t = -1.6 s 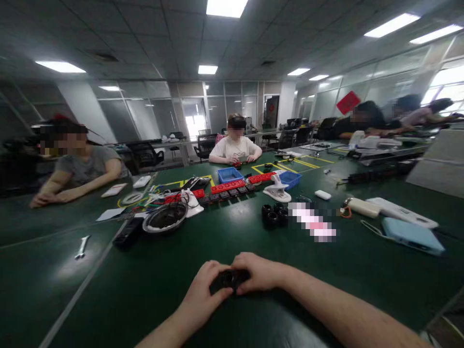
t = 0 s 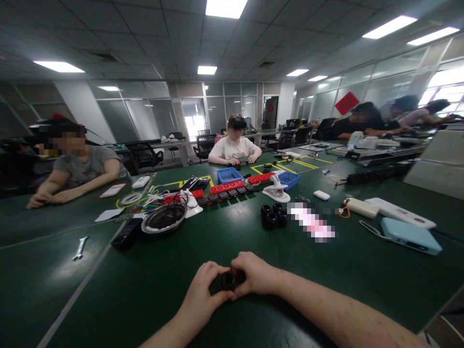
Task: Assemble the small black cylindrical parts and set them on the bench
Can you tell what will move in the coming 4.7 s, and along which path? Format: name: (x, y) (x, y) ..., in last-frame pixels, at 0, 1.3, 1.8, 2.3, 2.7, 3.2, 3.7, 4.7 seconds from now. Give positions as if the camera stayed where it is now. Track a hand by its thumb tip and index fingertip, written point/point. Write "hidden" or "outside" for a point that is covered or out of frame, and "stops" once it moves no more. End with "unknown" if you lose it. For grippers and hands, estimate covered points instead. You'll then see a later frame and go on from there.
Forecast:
right hand: (230, 302)/(236, 280) (234, 303)/(236, 281) (235, 300)/(228, 276) (226, 302)/(233, 272) (236, 294)/(236, 279) (232, 300)/(229, 272) (225, 301)/(233, 277) (236, 297)/(235, 281)

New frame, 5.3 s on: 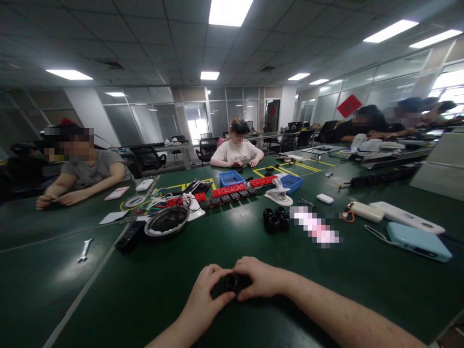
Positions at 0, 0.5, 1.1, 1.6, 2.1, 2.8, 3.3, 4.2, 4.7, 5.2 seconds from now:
left hand: (232, 292)/(235, 275) (232, 289)/(229, 280) (232, 289)/(230, 278) (231, 291)/(229, 280) (231, 292)/(235, 272) (231, 290)/(234, 273) (232, 288)/(234, 274) (233, 293)/(233, 280) (230, 289)/(229, 264) (233, 293)/(233, 280)
right hand: (238, 303)/(235, 282) (227, 306)/(234, 282) (228, 305)/(235, 280) (230, 302)/(237, 282) (239, 299)/(238, 283) (238, 299)/(239, 284) (235, 305)/(231, 278) (237, 302)/(237, 283) (232, 303)/(230, 274) (235, 303)/(237, 283)

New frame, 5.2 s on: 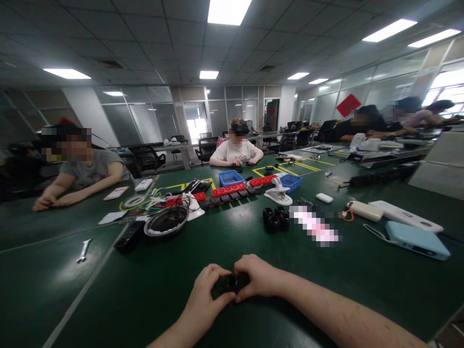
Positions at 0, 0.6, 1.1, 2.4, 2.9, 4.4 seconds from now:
left hand: (233, 292)/(232, 279) (231, 291)/(234, 277) (231, 289)/(232, 276) (227, 288)/(224, 277) (226, 296)/(223, 283) (225, 292)/(223, 277)
right hand: (235, 302)/(237, 282) (242, 299)/(238, 284) (234, 306)/(232, 279) (225, 293)/(234, 280) (228, 306)/(233, 284) (225, 298)/(234, 287)

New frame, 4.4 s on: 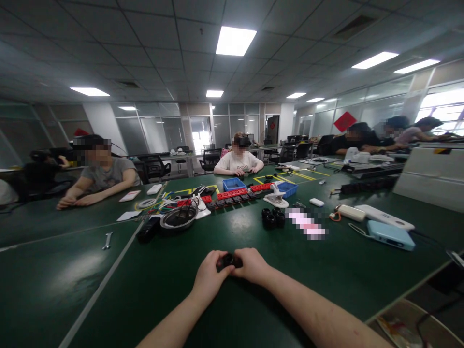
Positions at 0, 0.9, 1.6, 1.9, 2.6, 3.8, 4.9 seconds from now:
right hand: (230, 272)/(237, 266) (228, 275)/(237, 262) (228, 281)/(236, 264) (241, 281)/(235, 270) (239, 275)/(230, 262) (227, 280)/(235, 263) (237, 275)/(236, 266)

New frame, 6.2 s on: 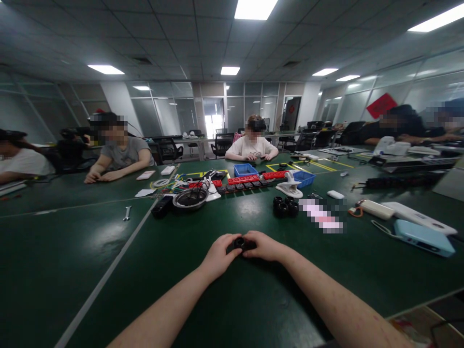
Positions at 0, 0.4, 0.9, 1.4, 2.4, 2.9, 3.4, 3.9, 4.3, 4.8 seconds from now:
right hand: (245, 257)/(243, 247) (238, 253)/(245, 246) (242, 256)/(246, 248) (243, 261)/(242, 248) (239, 257)/(244, 246) (245, 257)/(246, 249) (239, 260)/(242, 243) (238, 255)/(244, 245) (242, 261)/(242, 248) (236, 252)/(243, 246)

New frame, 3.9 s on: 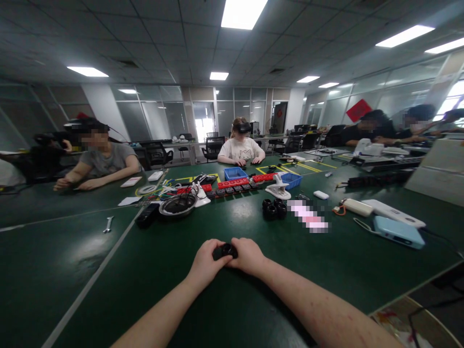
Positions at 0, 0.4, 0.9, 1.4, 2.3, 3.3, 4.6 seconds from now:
right hand: (226, 262)/(233, 251) (230, 268)/(231, 254) (225, 259)/(232, 252) (228, 267)/(234, 256) (225, 266)/(233, 253) (234, 267)/(234, 258) (231, 266)/(231, 254)

